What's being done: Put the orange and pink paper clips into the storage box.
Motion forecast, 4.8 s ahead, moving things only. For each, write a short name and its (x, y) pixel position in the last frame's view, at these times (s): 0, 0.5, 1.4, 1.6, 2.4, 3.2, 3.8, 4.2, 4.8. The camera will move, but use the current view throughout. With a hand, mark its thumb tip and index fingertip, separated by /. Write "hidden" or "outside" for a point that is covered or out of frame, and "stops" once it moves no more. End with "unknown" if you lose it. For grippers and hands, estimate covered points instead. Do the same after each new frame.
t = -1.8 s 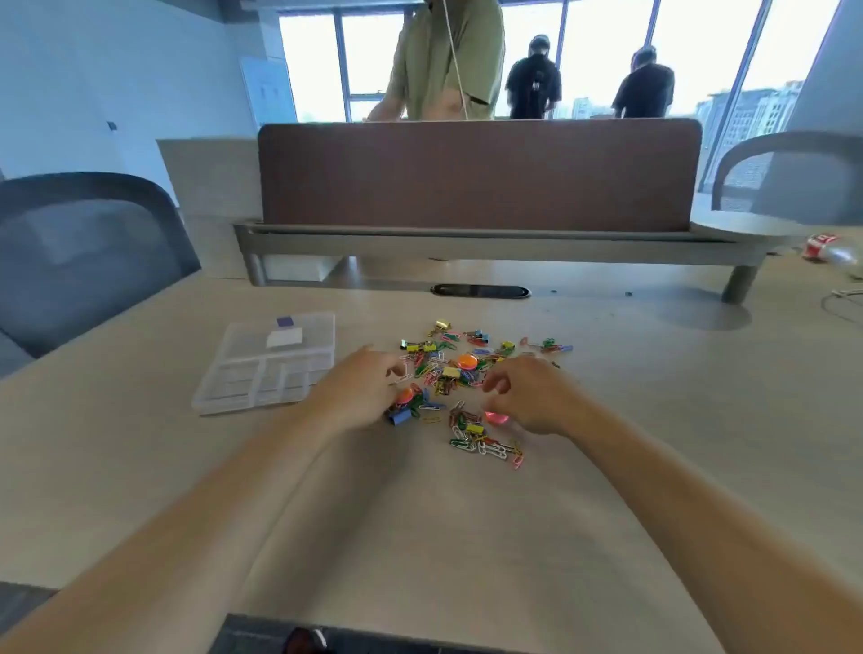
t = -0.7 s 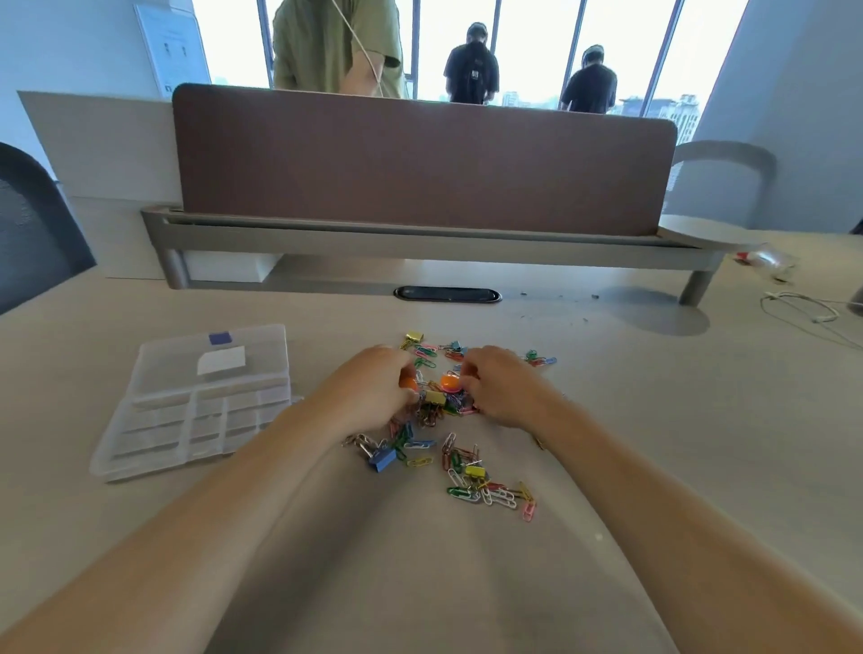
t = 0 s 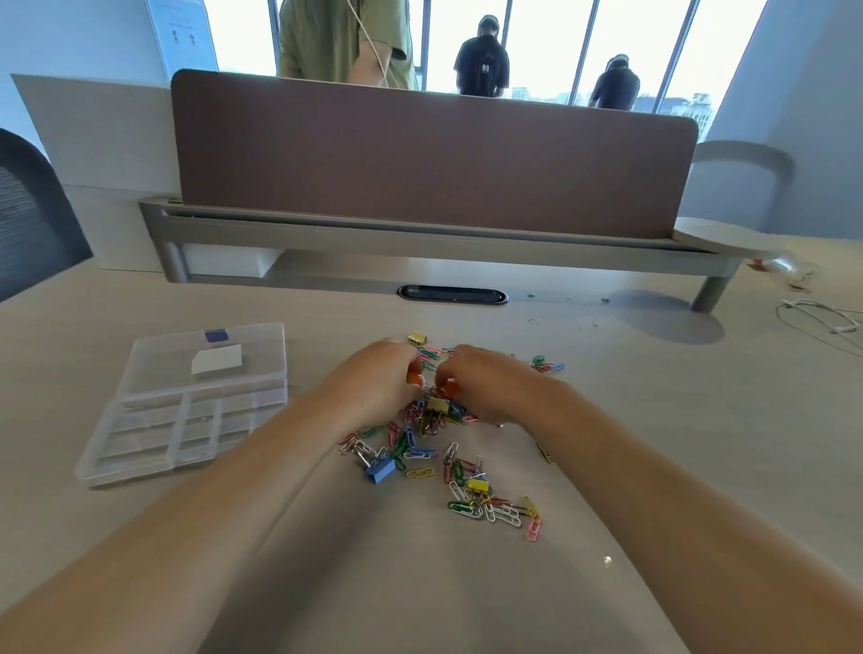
orange round magnet: (414, 378) (414, 383) (309, 377) (242, 362) (215, 383) (219, 399) (229, 398) stops
orange round magnet: (446, 386) (461, 378) (374, 358) (304, 364) (246, 382) (267, 389) stops
pink round magnet: hidden hidden hidden hidden hidden hidden hidden (252, 363) (269, 385)
left hand: (425, 383)/(421, 368) (422, 388)/(416, 375) (311, 385)/(314, 367) (241, 368)/(245, 356) (205, 384)/(210, 375) (203, 382)/(215, 378) (206, 366)/(238, 368) (212, 374)/(250, 372) (217, 373)/(250, 369)
right hand: (461, 392)/(435, 380) (457, 390)/(455, 384) (357, 357)/(356, 355) (283, 359)/(284, 360) (214, 380)/(219, 379) (231, 385)/(247, 380) (261, 356)/(248, 358) (248, 369)/(254, 368) (254, 386)/(283, 374)

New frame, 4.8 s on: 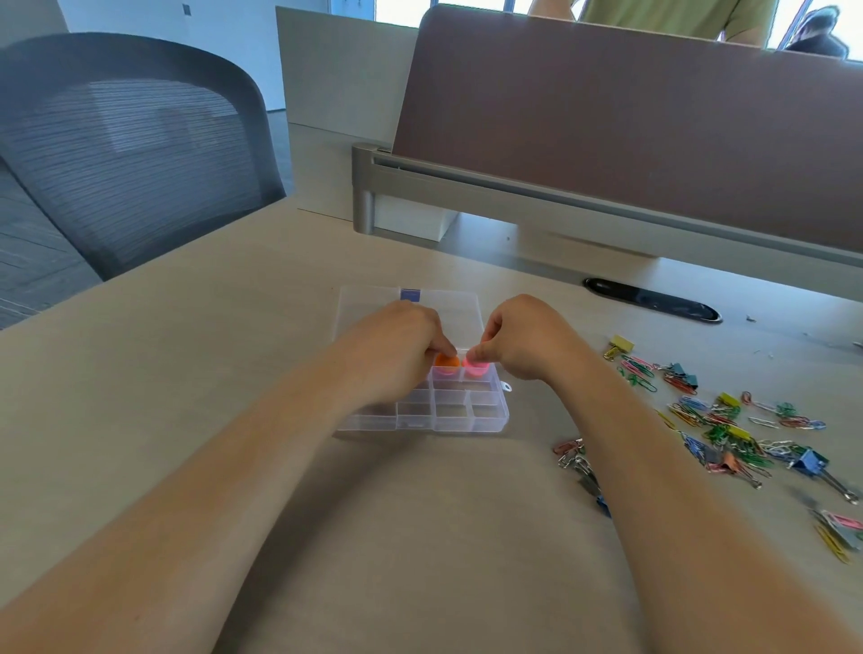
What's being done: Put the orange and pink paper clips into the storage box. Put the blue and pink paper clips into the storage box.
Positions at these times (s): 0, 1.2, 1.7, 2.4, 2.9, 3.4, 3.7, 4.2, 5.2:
pink round magnet: (477, 364) (503, 369) stops
yellow binder clip: (622, 344) (622, 344) (622, 344) (622, 344) (622, 344) (611, 344) (615, 350) (739, 352) hidden
left hand: (433, 339)/(459, 342) (506, 347)/(519, 349) (694, 438)/(669, 406) (693, 429)/(683, 415) (607, 337)/(620, 336) (614, 332)/(624, 332) (613, 333)/(624, 334) (654, 354)/(664, 356) (779, 426)/(790, 427)
right hand: (459, 360)/(487, 354) (554, 338)/(570, 348) (721, 420)/(718, 427) (705, 389)/(699, 397) (651, 359)/(640, 360) (634, 356)/(603, 344) (637, 354)/(614, 333) (750, 353)/(744, 354) (822, 476)/(846, 479)

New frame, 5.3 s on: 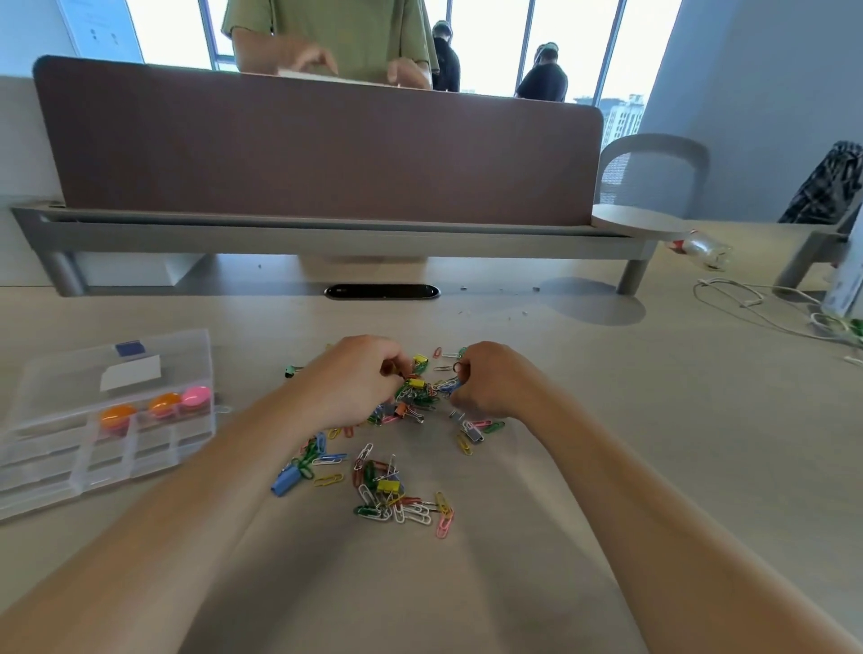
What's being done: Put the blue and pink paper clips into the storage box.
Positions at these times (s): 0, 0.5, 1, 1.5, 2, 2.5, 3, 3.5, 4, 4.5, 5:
blue binder clip: (286, 480) (286, 480) (286, 480) (223, 457) (155, 431) (82, 404) (105, 419) (105, 433) (92, 441) stops
blue binder clip: (453, 386) (412, 361) (335, 393) (322, 396) (230, 366) (177, 353) (183, 368) (189, 382) (194, 396) (190, 425) (184, 424)
left hand: (403, 373)/(416, 371) (343, 390)/(357, 390) (270, 489)/(293, 454) (297, 458)/(291, 444) (187, 345)/(188, 355) (111, 378)/(101, 389) (121, 399)/(130, 413) (146, 403)/(138, 410) (143, 401)/(140, 406) (141, 411)/(149, 413) (134, 383)/(147, 382)
right hand: (463, 393)/(472, 392) (391, 368)/(402, 365) (321, 405)/(333, 413) (315, 404)/(305, 400) (226, 376)/(242, 377) (178, 371)/(173, 355) (185, 369)/(197, 371) (171, 389)/(198, 391) (190, 389)/(207, 409) (184, 408)/(200, 410) (192, 367)/(215, 389)

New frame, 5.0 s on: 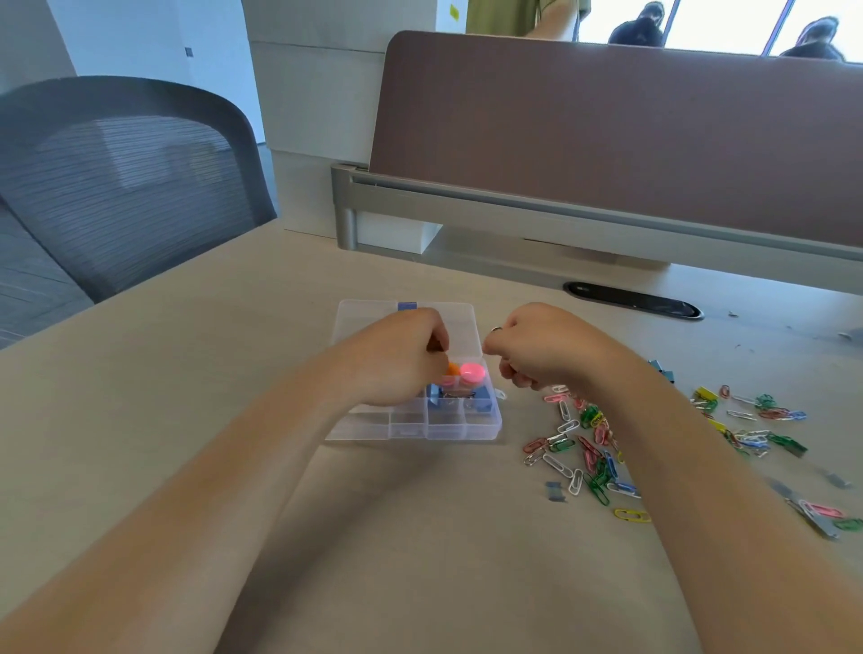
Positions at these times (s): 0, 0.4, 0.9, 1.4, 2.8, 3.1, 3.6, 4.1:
yellow binder clip: hidden (480, 353) (484, 366) (495, 384) (492, 387) (483, 391) stops
left hand: (445, 347)/(450, 348) (447, 320)/(461, 320) (437, 350)/(454, 356) (445, 364)/(446, 364) (428, 360)/(427, 377) (433, 362)/(432, 369) (434, 365)/(439, 373) (434, 362)/(440, 368)
right hand: (494, 344)/(504, 371) (473, 353)/(469, 366) (491, 366)/(476, 368) (490, 371)/(480, 375) (481, 370)/(479, 377) (475, 372)/(468, 380) (468, 378)/(474, 377) (468, 381)/(460, 380)

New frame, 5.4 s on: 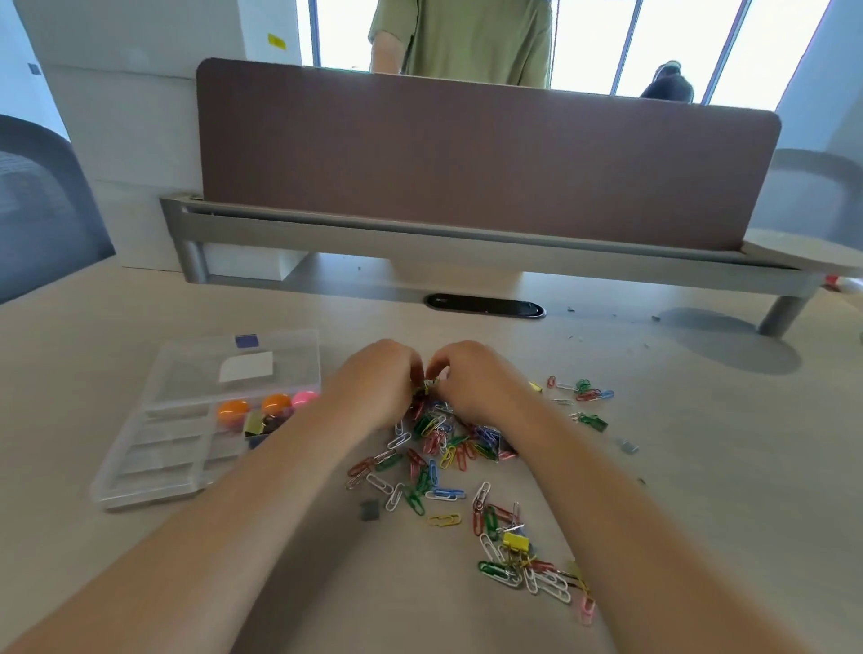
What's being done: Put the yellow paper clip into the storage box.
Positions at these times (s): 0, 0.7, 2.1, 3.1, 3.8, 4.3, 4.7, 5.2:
yellow binder clip: (515, 542) (515, 542) (515, 542) (507, 513) (472, 460) (333, 411) (323, 404) (333, 406)
yellow binder clip: hidden hidden hidden hidden hidden (269, 427) (282, 444) (283, 451)
left hand: (405, 385)/(424, 377) (401, 387)/(412, 388) (463, 470)/(484, 478) (445, 469)/(476, 485) (395, 435)/(408, 437) (265, 408)/(275, 412) (281, 424)/(285, 429) (281, 425)/(279, 434)
right hand: (436, 384)/(423, 373) (440, 393)/(440, 395) (525, 521)/(517, 505) (496, 485)/(504, 500) (452, 427)/(479, 455) (330, 386)/(333, 410) (323, 380)/(328, 411) (319, 383)/(336, 407)

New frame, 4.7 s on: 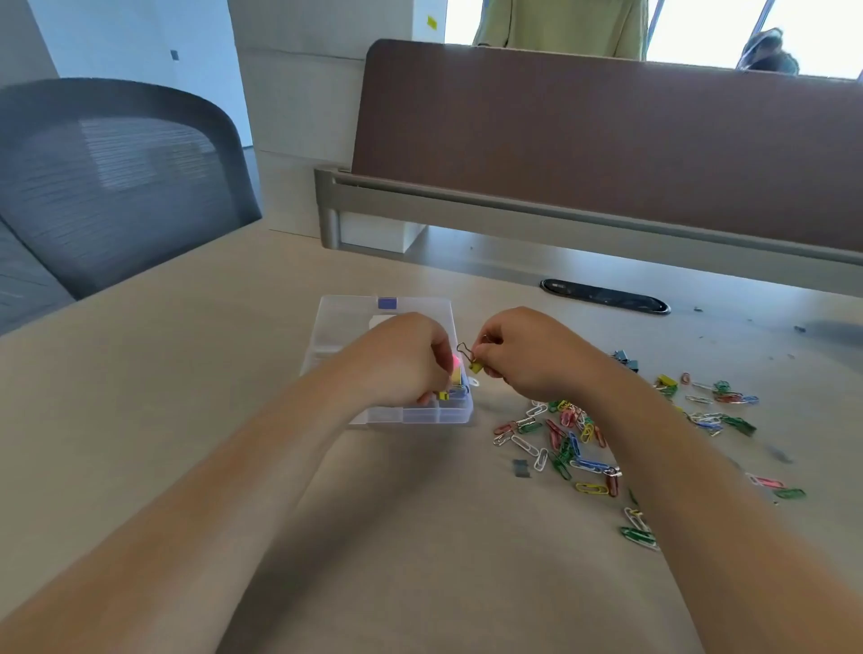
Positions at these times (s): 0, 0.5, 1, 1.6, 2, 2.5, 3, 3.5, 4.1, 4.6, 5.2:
yellow binder clip: (476, 365) (481, 369) (482, 364) (484, 375) (469, 381) (467, 397) (450, 382) (446, 380) hidden hidden hidden
left hand: (441, 377)/(445, 382) (439, 378)/(443, 385) (437, 367)/(438, 374) (443, 385)/(434, 393) (435, 388)/(430, 402) (444, 401)/(442, 409) (456, 382)/(448, 372) (453, 380)/(446, 371) (441, 391)/(443, 399) (440, 387)/(442, 402) (433, 383)/(442, 397)
right hand: (478, 343)/(482, 372) (473, 346)/(483, 370) (488, 347)/(501, 367) (483, 357)/(494, 364) (475, 368)/(484, 379) (473, 374)/(482, 389) (475, 374)/(468, 391) (476, 374)/(471, 390) (485, 356)/(469, 377) (479, 347)/(461, 357) (485, 363)/(467, 344)

